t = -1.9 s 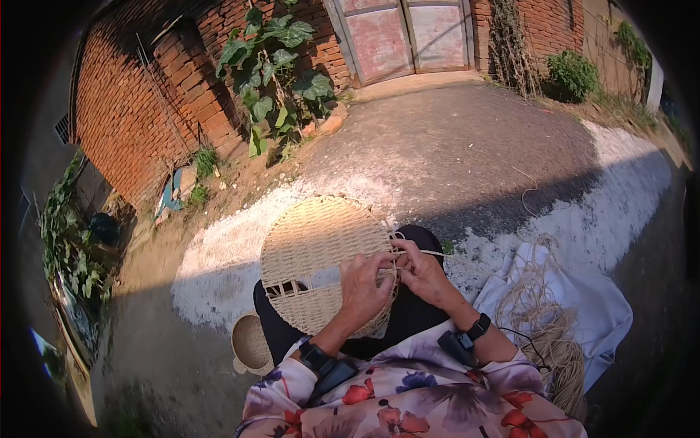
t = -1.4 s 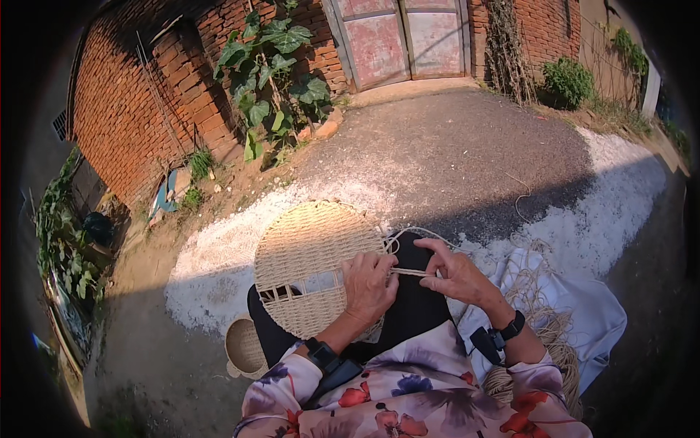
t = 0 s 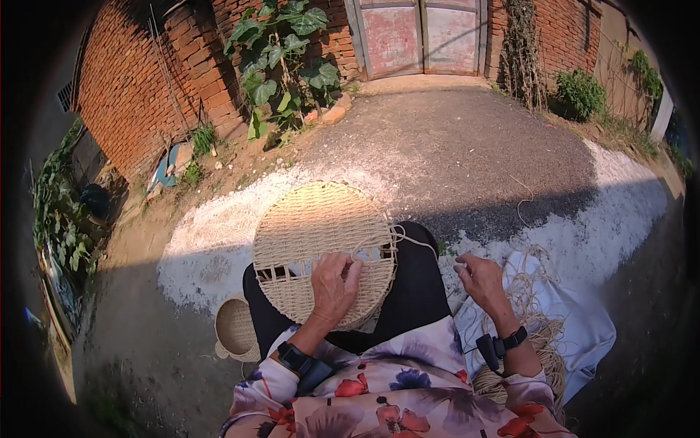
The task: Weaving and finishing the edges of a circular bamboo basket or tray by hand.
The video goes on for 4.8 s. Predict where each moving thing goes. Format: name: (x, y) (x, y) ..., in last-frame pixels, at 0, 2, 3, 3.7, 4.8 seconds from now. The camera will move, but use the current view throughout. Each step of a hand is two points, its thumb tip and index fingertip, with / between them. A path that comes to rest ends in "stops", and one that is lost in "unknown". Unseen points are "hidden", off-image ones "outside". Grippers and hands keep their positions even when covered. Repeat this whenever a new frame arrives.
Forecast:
long beige weaving strand: (407, 240) (318, 259) (347, 256) (326, 260) (327, 258)
left hand: (358, 264)/(354, 267) (294, 267)/(300, 260) (338, 268)/(344, 234) (302, 269)/(300, 246) (310, 266)/(319, 232)
right hand: (458, 271)/(461, 265) (350, 248)/(342, 237) (355, 259)/(358, 254) (389, 232)/(389, 233) (330, 257)/(335, 255)

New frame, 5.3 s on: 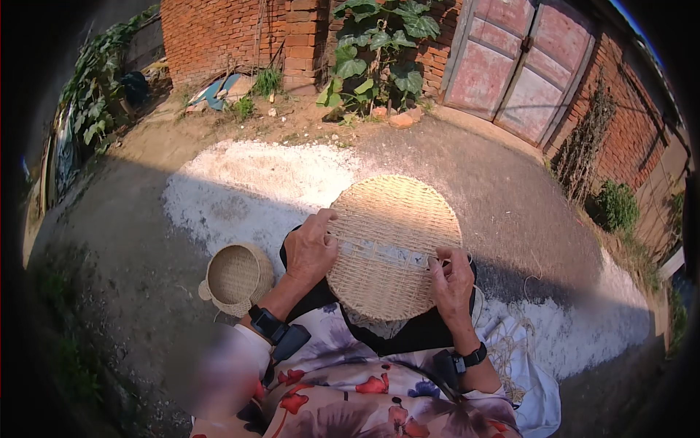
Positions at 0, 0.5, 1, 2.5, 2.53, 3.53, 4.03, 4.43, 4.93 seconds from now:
round woven basket in progress: (393, 247) (394, 248) (390, 246) (395, 246) (395, 247) (391, 261) stops
long beige weaving strand: (366, 249) (377, 254) (357, 236) (400, 260) (400, 260) (309, 248) (299, 252) (320, 259) (309, 248)
left hand: (329, 237)/(333, 217) (354, 256)/(345, 256) (315, 227)/(314, 229) (336, 235)/(360, 214) (335, 237)/(359, 218) (298, 245)/(295, 237) (279, 254)/(286, 250) (321, 256)/(309, 255) (303, 243)/(299, 227)
right hand: (431, 264)/(438, 254) (452, 278)/(451, 276) (409, 248)/(410, 241) (476, 266)/(481, 259) (474, 266)/(479, 260) (467, 275)/(464, 270) stops

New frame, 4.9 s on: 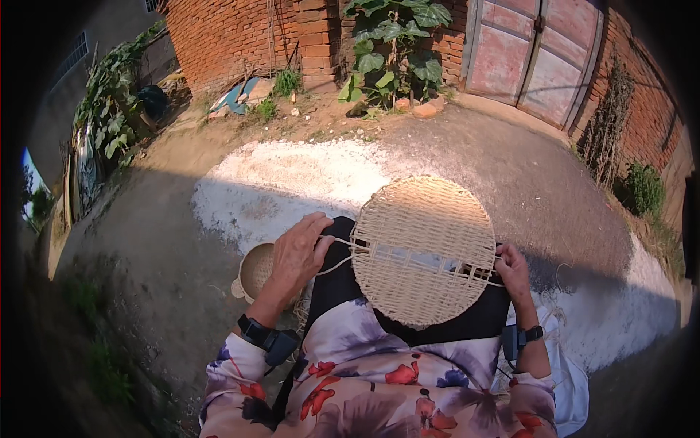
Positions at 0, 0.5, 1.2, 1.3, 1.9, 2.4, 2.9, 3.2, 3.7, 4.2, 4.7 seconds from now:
long beige weaving strand: (338, 242) (291, 249) (259, 262) (283, 293) (283, 293) (357, 262) (374, 246) (385, 243) (385, 245) (391, 238) (377, 250)
left hand: (330, 238)/(325, 222) (247, 227)/(244, 226) (203, 234)/(199, 234) (214, 239)/(208, 230) (415, 283)/(425, 271) (349, 266)/(346, 258) (348, 246)/(345, 242) (352, 246)/(349, 244) (356, 250)/(354, 249) (369, 242)/(366, 242) (363, 252)/(366, 256)
right hand: (496, 263)/(494, 256) (496, 263)/(494, 256) (497, 263)/(494, 257) (498, 264)/(495, 258) (501, 261)/(504, 253) (421, 272)/(412, 261) (395, 261)/(388, 254) (400, 259)/(392, 253) (388, 252)/(377, 245) (392, 249)/(383, 242) (376, 257)/(379, 249)

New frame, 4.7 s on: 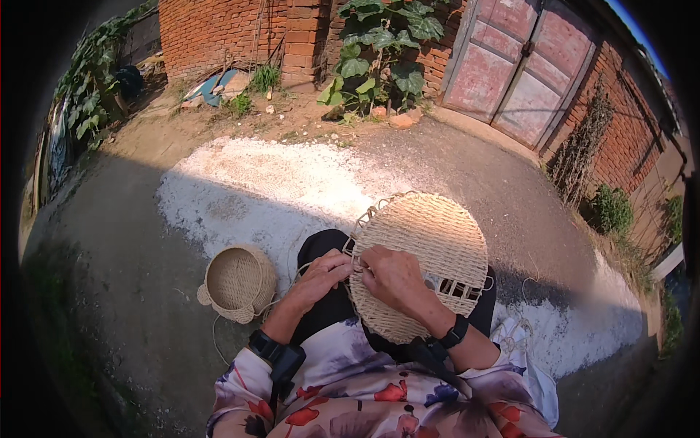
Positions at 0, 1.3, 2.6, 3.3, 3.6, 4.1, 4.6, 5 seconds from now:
long beige weaving strand: (357, 264) (368, 265) (358, 256) (354, 249) (345, 255) (361, 265) (369, 274) (394, 281)
left hand: (351, 268)/(352, 272) (363, 275)/(366, 270) (375, 267)/(374, 260) (364, 268)/(372, 252) (349, 269)/(358, 256) (364, 285)/(366, 268) (359, 287)/(360, 272) (374, 280)/(380, 265)
right hand: (366, 275)/(369, 266) (394, 265)/(381, 264) (387, 272)/(387, 264) (390, 274)/(384, 242) (397, 274)/(396, 255) (399, 280)/(403, 271) (409, 278)/(410, 275) (453, 282)/(452, 288)

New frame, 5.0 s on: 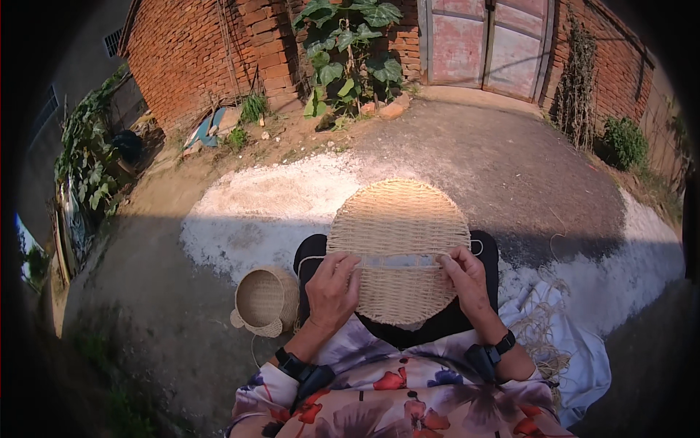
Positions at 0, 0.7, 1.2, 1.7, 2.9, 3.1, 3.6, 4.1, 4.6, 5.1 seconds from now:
long beige weaving strand: (396, 268) (372, 267) (403, 260) (393, 264) (409, 269) (409, 267) (405, 268) (402, 269) (461, 264) (407, 266)
left hand: (359, 271)/(360, 256) (363, 273)/(362, 269) (389, 265)/(396, 260) (380, 266)/(387, 249) (363, 273)/(362, 267) (363, 274)/(365, 266) (361, 277)/(364, 264) (349, 276)/(349, 268) (442, 271)/(448, 258) (394, 270)/(395, 268)
right hand: (442, 258)/(443, 264) (393, 261)/(393, 257) (417, 268)/(410, 262) (412, 267)/(412, 263) (454, 274)/(463, 279) (451, 276)/(457, 281) (449, 267)/(452, 273) (455, 263)/(458, 270) (474, 269)/(480, 268) (426, 264)/(432, 259)

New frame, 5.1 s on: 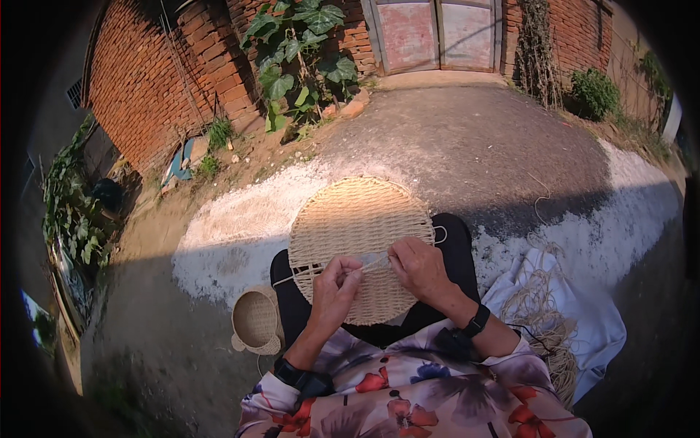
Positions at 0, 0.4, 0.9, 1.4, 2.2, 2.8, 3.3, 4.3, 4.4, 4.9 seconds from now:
long beige weaving strand: (373, 265) (401, 258) (392, 260) (411, 263) (429, 246) (421, 255) (420, 251) (441, 249) (426, 251) (440, 247)
left hand: (360, 272)/(362, 269) (387, 262)/(391, 255) (388, 267)/(390, 241) (357, 275)/(358, 267) (416, 257)/(418, 251) (409, 260)/(408, 258) (410, 258)/(411, 254) (359, 269)/(359, 266) stops
right hand: (393, 259)/(397, 253) (410, 261)/(410, 252) (406, 262)/(397, 250) (437, 262)/(442, 260) (440, 243)/(442, 239) (445, 254)/(448, 250) (422, 261)/(428, 259) (451, 248)/(455, 239) (432, 260)/(436, 249) (452, 249)/(458, 237)

